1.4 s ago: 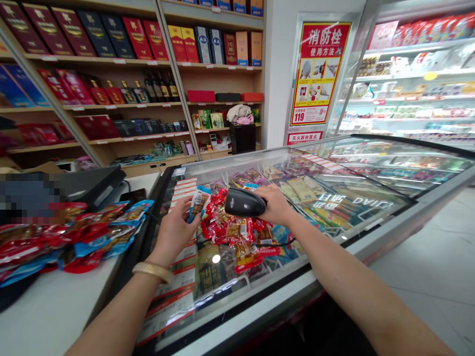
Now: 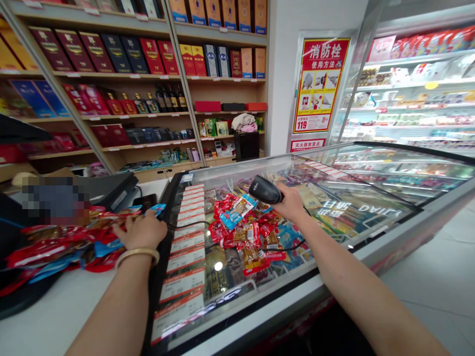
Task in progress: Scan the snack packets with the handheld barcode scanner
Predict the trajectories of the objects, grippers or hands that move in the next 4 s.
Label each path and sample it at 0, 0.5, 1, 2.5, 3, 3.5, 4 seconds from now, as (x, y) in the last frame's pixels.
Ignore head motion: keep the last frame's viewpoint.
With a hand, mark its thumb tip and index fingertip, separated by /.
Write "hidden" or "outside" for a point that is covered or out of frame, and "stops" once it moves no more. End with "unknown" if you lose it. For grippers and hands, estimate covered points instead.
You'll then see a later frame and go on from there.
blue snack packet: (154, 212) (158, 201) (182, 197) (232, 212) stops
left hand: (164, 219)/(152, 222) (159, 204)/(156, 215) (177, 203)/(178, 199) (202, 211)/(204, 200) (144, 223)/(130, 219) (147, 213)/(123, 227) (138, 224)/(128, 219)

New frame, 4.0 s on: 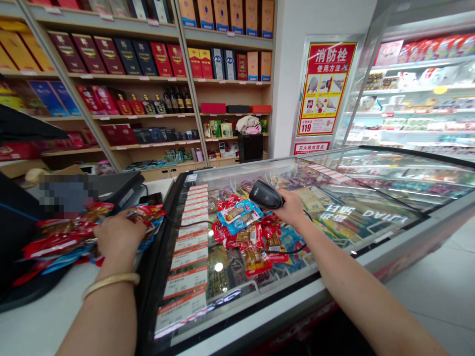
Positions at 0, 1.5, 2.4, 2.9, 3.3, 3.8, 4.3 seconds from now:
black handheld barcode scanner: (266, 195) (262, 197) (267, 194) (265, 196) (259, 205) (255, 211) (262, 200)
red snack packet: (148, 213) (221, 203) (229, 210) stops
red snack packet: hidden hidden (155, 214) (177, 197) (203, 200) (210, 202) (217, 199)
left hand: (144, 221)/(134, 216) (216, 210)/(218, 198) (149, 225)/(146, 221) (170, 201)/(172, 198) (203, 207)/(196, 197) (206, 207)/(198, 199) (209, 208)/(212, 202)
right hand: (263, 207)/(269, 202) (263, 208)/(265, 200) (267, 204)/(270, 200) (264, 206)/(268, 200) (262, 213)/(260, 204) (262, 217)/(257, 209) (263, 211)/(264, 201)

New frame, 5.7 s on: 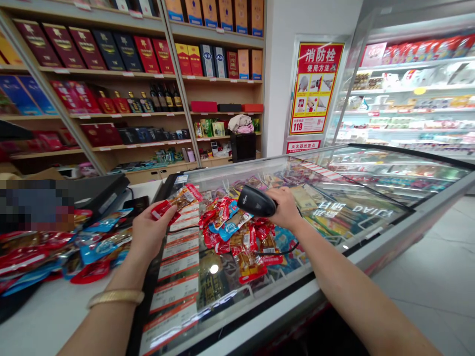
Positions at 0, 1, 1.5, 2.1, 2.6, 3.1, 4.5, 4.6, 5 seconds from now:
black handheld barcode scanner: (257, 202) (249, 212) (261, 196) (260, 197) (258, 200) (249, 211) (265, 191) (264, 190) (260, 197)
red snack packet: (177, 202) (187, 205) (196, 227) stops
blue snack packet: hidden (111, 221) (111, 221) (130, 213) (179, 204) (206, 207) (211, 213) stops
red snack packet: hidden hidden hidden hidden hidden hidden (116, 231) (115, 219) (167, 215)
left hand: (177, 206)/(169, 204) (186, 208)/(183, 205) (181, 217)/(175, 205) (145, 210)/(131, 218) (171, 202)/(182, 201) (203, 209)/(206, 210) (133, 234)/(121, 232) (135, 220)/(130, 219) (137, 204)/(165, 189)
right hand: (257, 211)/(259, 201) (255, 217)/(251, 209) (262, 206)/(263, 200) (264, 206)/(263, 201) (257, 211)/(259, 201) (253, 219)/(250, 211) (267, 201)/(266, 193) (266, 201)/(267, 193) (259, 208)/(262, 202)

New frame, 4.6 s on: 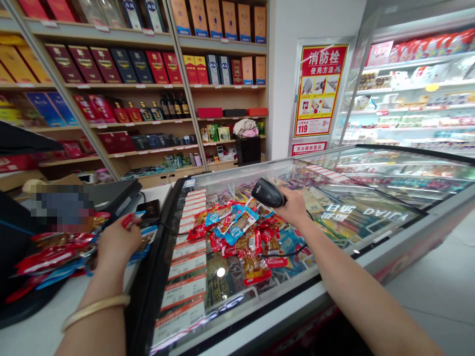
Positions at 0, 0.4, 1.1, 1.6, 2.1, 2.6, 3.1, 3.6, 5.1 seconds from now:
black handheld barcode scanner: (269, 193) (264, 200) (250, 216) (271, 189) (265, 194) (263, 197) (261, 199) (255, 207) (262, 203)
red snack packet: (131, 221) (178, 216) (203, 211) (228, 206) (197, 221) stops
blue snack packet: (145, 239) (145, 239) (145, 239) (145, 239) (145, 239) (145, 240) (169, 215) (224, 204) (213, 221)
left hand: (147, 222)/(143, 221) (150, 206)/(175, 192) (182, 200)/(200, 192) (229, 209)/(230, 196) (170, 226)/(162, 213) (145, 250)/(136, 244) (166, 224)/(150, 214) (212, 218)/(211, 211) (84, 248)/(52, 249)
right hand: (270, 203)/(271, 195) (263, 210)/(267, 205) (253, 226)/(250, 218) (270, 201)/(273, 195) (268, 205)/(268, 199) (264, 207)/(265, 200) (261, 210)/(263, 202) (256, 219)/(256, 208) (261, 214)/(264, 208)

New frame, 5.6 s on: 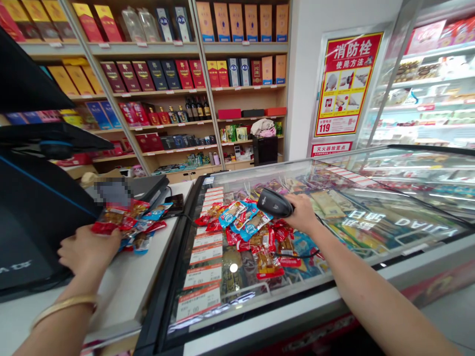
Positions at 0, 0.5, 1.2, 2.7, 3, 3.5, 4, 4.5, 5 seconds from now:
black handheld barcode scanner: (275, 204) (274, 203) (266, 212) (274, 205) (271, 208) (267, 212) (272, 209) stops
red snack packet: (111, 218) (158, 212) (224, 205) (208, 265) stops
red snack packet: hidden hidden hidden (156, 203) (208, 204) (215, 206) (223, 213) (211, 237) (211, 237)
red snack packet: hidden hidden hidden hidden hidden hidden (110, 230) (119, 222) (172, 210)
right hand: (276, 213)/(277, 207) (273, 214)/(276, 206) (272, 220)/(269, 213) (272, 216)/(275, 206) (272, 217)/(273, 209) (272, 221)/(269, 213) (273, 218)/(273, 210) stops

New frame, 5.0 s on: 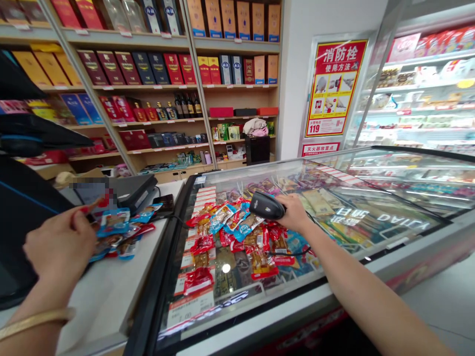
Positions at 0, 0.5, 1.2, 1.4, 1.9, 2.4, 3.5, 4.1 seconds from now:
red snack packet: (161, 212) (212, 200) (224, 203) (225, 213) (225, 213) (225, 213) (225, 213) hidden
blue snack packet: hidden hidden hidden (130, 223) (120, 221) (156, 197) (211, 202) (231, 211)

